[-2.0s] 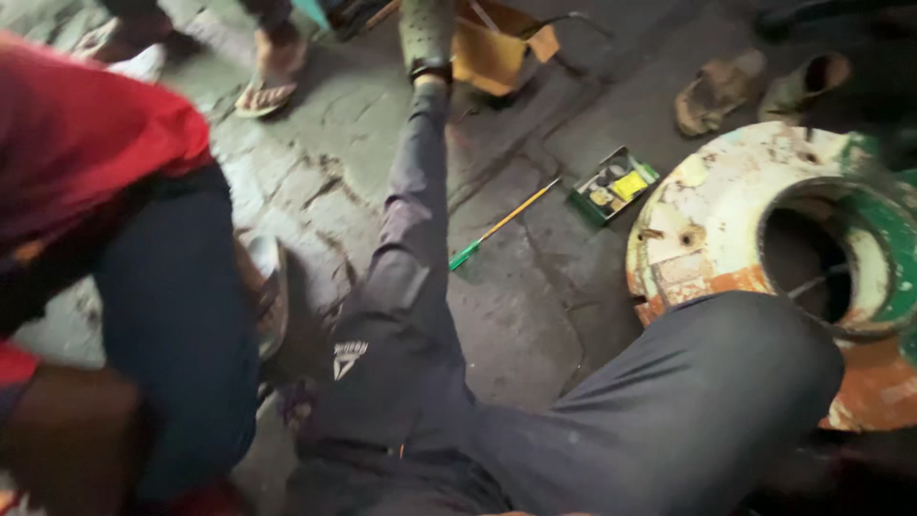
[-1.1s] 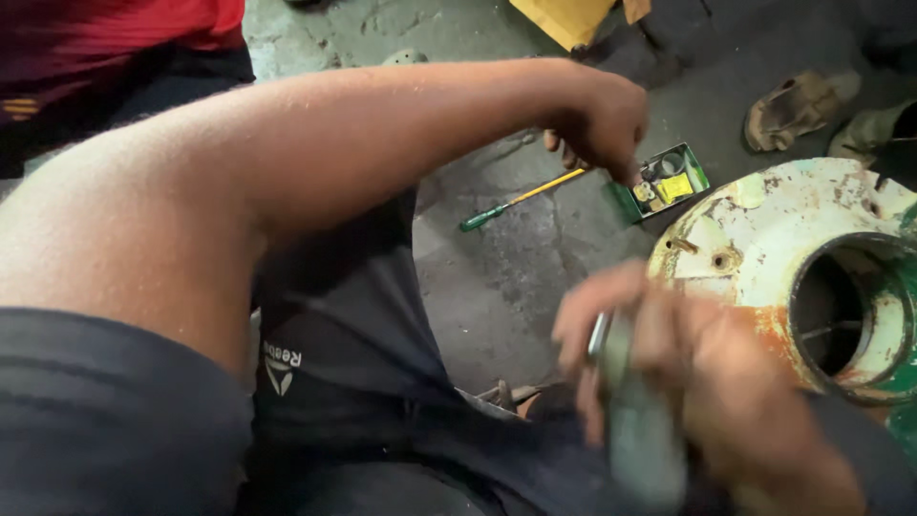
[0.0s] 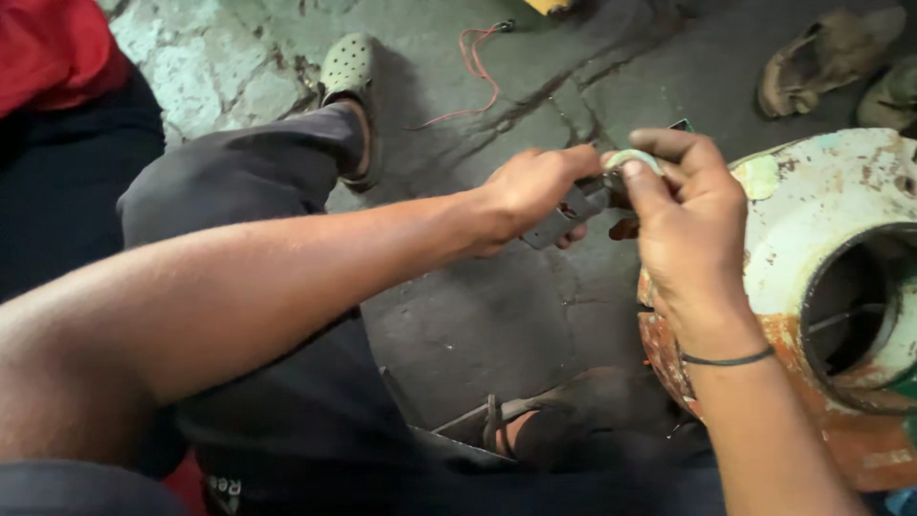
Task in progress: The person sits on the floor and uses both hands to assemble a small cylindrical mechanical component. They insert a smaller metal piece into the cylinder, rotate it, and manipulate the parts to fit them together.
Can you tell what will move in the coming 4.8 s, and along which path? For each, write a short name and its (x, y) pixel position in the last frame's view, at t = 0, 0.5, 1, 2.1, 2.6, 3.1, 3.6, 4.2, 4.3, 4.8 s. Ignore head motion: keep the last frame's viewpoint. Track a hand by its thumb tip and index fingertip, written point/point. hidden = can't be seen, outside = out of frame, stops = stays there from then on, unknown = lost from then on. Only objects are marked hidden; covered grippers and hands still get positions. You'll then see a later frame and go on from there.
silver cylindrical motor body: (562, 219) (535, 200) (551, 190) hidden hidden hidden (509, 181) (532, 172) (536, 161) (557, 138)
round white motor end cap: (630, 172) (594, 157) (591, 156) (569, 153) (559, 147) (554, 149) (541, 119) (527, 77) (533, 88) (544, 106)
left hand: (599, 157)/(606, 198) (547, 142)/(562, 173) (577, 150)/(567, 182) (561, 163)/(552, 161) (551, 159)/(543, 156) (552, 157)/(545, 156) (533, 127)/(542, 141) (518, 91)/(521, 100) (522, 98)/(523, 105) (534, 115)/(536, 109)
right hand: (632, 168)/(638, 142) (590, 160)/(592, 128) (592, 166)/(584, 121) (581, 146)/(582, 130) (568, 139)/(562, 120) (558, 142)/(555, 127) (531, 151)/(537, 139) (515, 175)/(528, 158) (523, 162)/(533, 150) (545, 131)/(544, 140)

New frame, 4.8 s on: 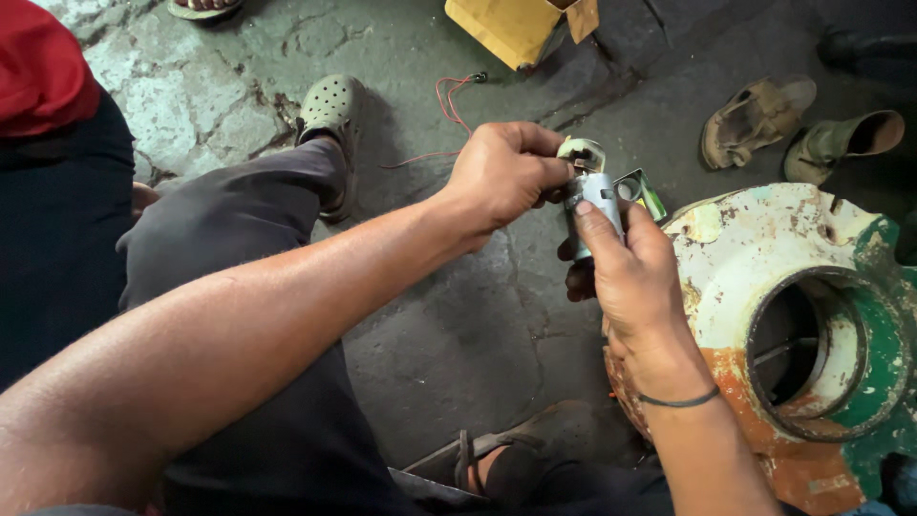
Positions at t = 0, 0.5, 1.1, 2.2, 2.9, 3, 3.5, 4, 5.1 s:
silver cylindrical motor body: (595, 212) (619, 212) (613, 225) (622, 209) (659, 197) (661, 197) (662, 197) (657, 196) (655, 212)
round white motor end cap: (580, 158) (594, 149) (577, 174) (571, 184) (598, 187) (600, 188) (596, 191) (588, 196) (583, 198)
left hand: (569, 169)/(569, 155) (582, 164)/(575, 169) (597, 142)/(585, 181) (577, 174)/(572, 172) (588, 182)/(586, 180) (590, 186)/(586, 183) (588, 204)/(577, 187) (588, 209)/(569, 166) (584, 211)/(596, 203)
right hand: (584, 205)/(576, 206) (648, 190)/(594, 195) (634, 202)/(594, 211) (579, 207)/(599, 187) (602, 200)/(634, 181) (608, 204)/(640, 182) (613, 202)/(644, 181) (606, 207)/(636, 182) (616, 205)/(635, 187)

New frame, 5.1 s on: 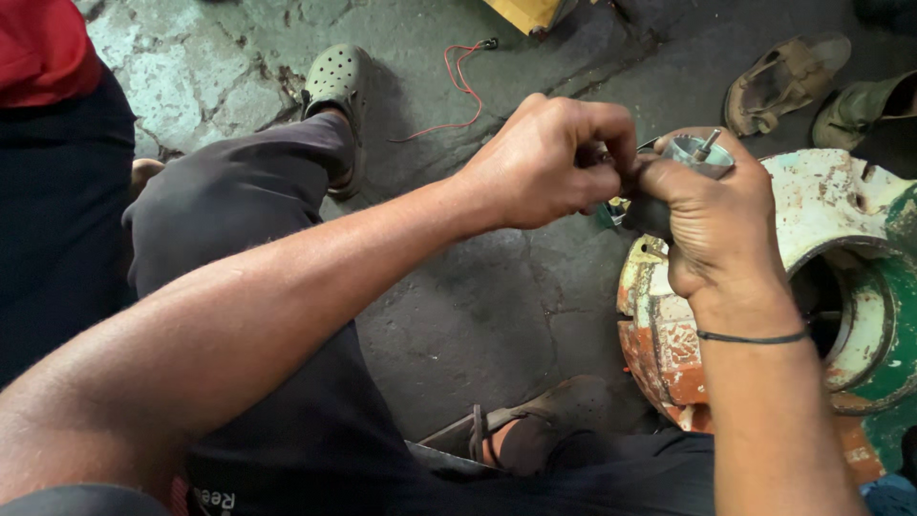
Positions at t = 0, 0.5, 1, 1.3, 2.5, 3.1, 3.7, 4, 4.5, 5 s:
silver cylindrical motor body: (685, 175) (687, 186) (627, 195) (634, 196) (660, 167) (657, 159) (663, 167) (667, 164) (681, 172) (678, 173)
round white motor end cap: (609, 161) (601, 140) (601, 120) (605, 117) (611, 122) (610, 114) (616, 115) (615, 115) (604, 114) (608, 121)
left hand: (612, 173)/(624, 164) (600, 147)/(620, 136) (587, 126)/(618, 107) (594, 121)/(625, 98) (598, 130)/(628, 105) (601, 127)/(633, 95) (602, 127)/(633, 94) (608, 130)/(635, 95) (593, 121)/(610, 101) (597, 125)/(602, 82)
right hand: (643, 168)/(664, 149) (692, 173)/(695, 133) (639, 191)/(631, 161) (672, 173)/(615, 164) (684, 158)/(638, 157) (648, 162)/(680, 128) (638, 184)/(699, 144) (641, 180)/(703, 145) (659, 188)/(721, 156) (658, 195)/(715, 161)

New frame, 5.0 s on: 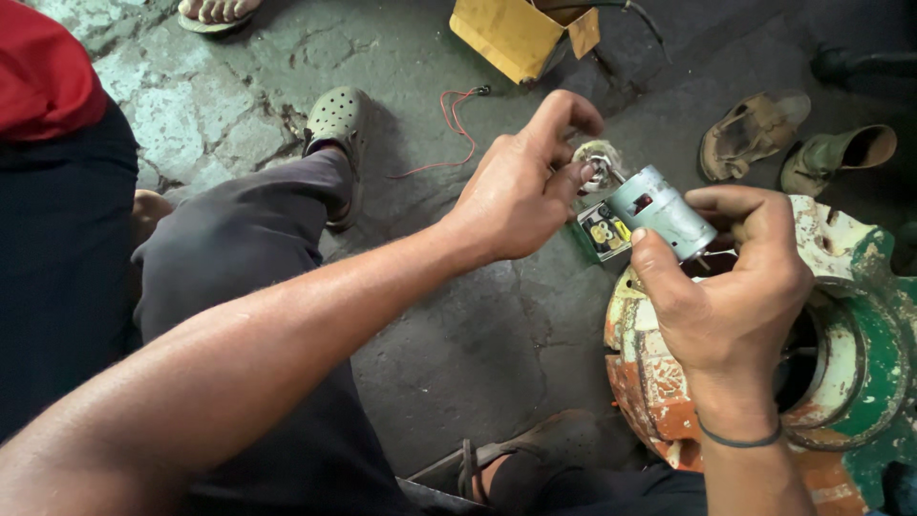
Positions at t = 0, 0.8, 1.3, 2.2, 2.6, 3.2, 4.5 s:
silver cylindrical motor body: (662, 215) (643, 215) (676, 215) (652, 212) (684, 208) (625, 221) (598, 260)
round white motor end cap: (596, 165) (579, 163) (569, 175) (591, 232) (580, 210) (558, 188) (568, 193)
left hand: (585, 168)/(590, 129) (574, 162)/(577, 152) (565, 174)/(586, 151) (581, 233)/(610, 204) (575, 217)/(603, 181) (566, 160)/(575, 163) (571, 165)/(568, 171)
right hand: (643, 235)/(695, 205) (675, 234)/(648, 189) (698, 232)/(667, 181) (610, 220)/(649, 195) (623, 216)/(668, 196) (594, 226)/(633, 199) (563, 263)/(590, 188)

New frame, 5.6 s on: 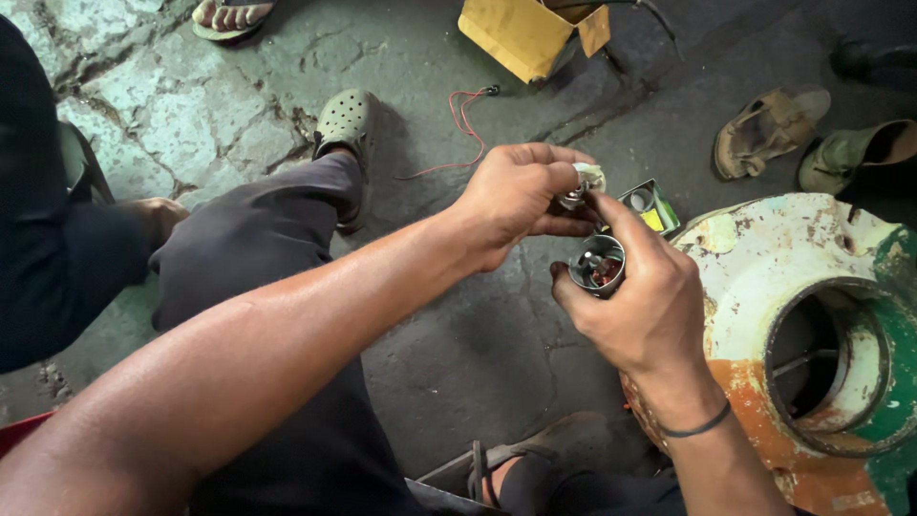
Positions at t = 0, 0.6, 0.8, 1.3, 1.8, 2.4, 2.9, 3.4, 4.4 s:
silver cylindrical motor body: (598, 267) (602, 265) (638, 256) (597, 265) (582, 275) (643, 245) (613, 234) (602, 257) (579, 261)
round white motor end cap: (582, 183) (584, 174) (582, 174) (583, 167) (570, 159) (569, 162) (580, 167) (592, 173) (580, 168)
left hand: (579, 176)/(591, 170) (582, 164)/(592, 154) (578, 161)/(589, 151) (581, 157)/(589, 148) (568, 152)/(581, 136) (564, 156)/(578, 129) (574, 159)/(590, 136) (586, 161)/(601, 145) (578, 152)/(566, 140)
right hand: (559, 268)/(597, 191) (561, 268)/(589, 192) (594, 242)/(614, 204) (562, 277)/(593, 218) (550, 292)/(576, 235) (624, 235)/(631, 190) (586, 249)/(635, 192) (595, 278)/(607, 185) (576, 282)/(580, 194)

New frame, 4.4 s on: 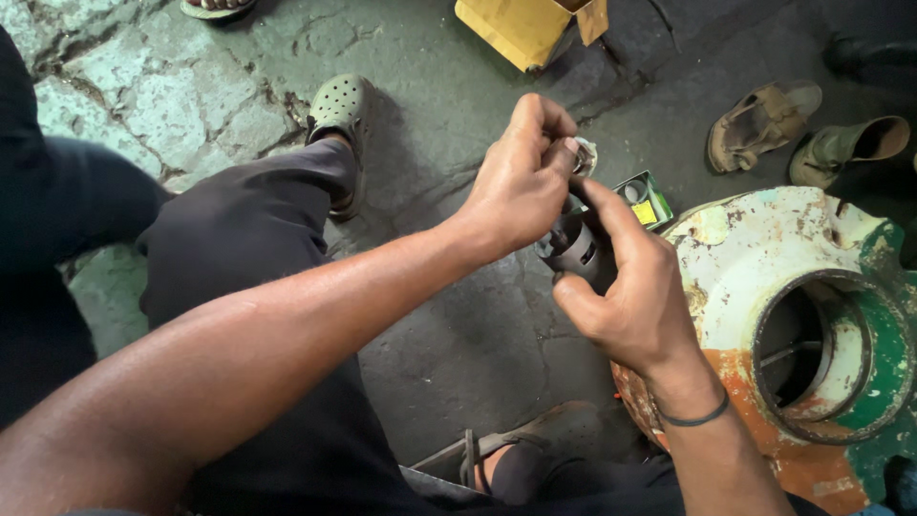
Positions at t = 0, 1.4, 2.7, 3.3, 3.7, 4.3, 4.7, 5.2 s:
silver cylindrical motor body: (576, 249) (627, 233) (653, 214) (673, 259) (629, 257) (620, 265) (612, 266) (603, 262)
round white motor end cap: (577, 156) (581, 154) (558, 146) (569, 158) (571, 159) (575, 162) (574, 165) (586, 168)
left hand: (576, 140)/(565, 128) (585, 139)/(577, 120) (561, 130)/(549, 111) (569, 140)/(560, 122) (568, 146)/(563, 128) (567, 148)/(570, 130) (565, 129)/(572, 133) (582, 157)/(575, 139)
right hand: (573, 271)/(578, 182) (631, 237)/(642, 182) (623, 218)/(657, 172) (684, 242)/(682, 209) (645, 245)/(633, 202) (630, 250)/(621, 210) (615, 253)/(609, 216) (597, 263)/(594, 203)

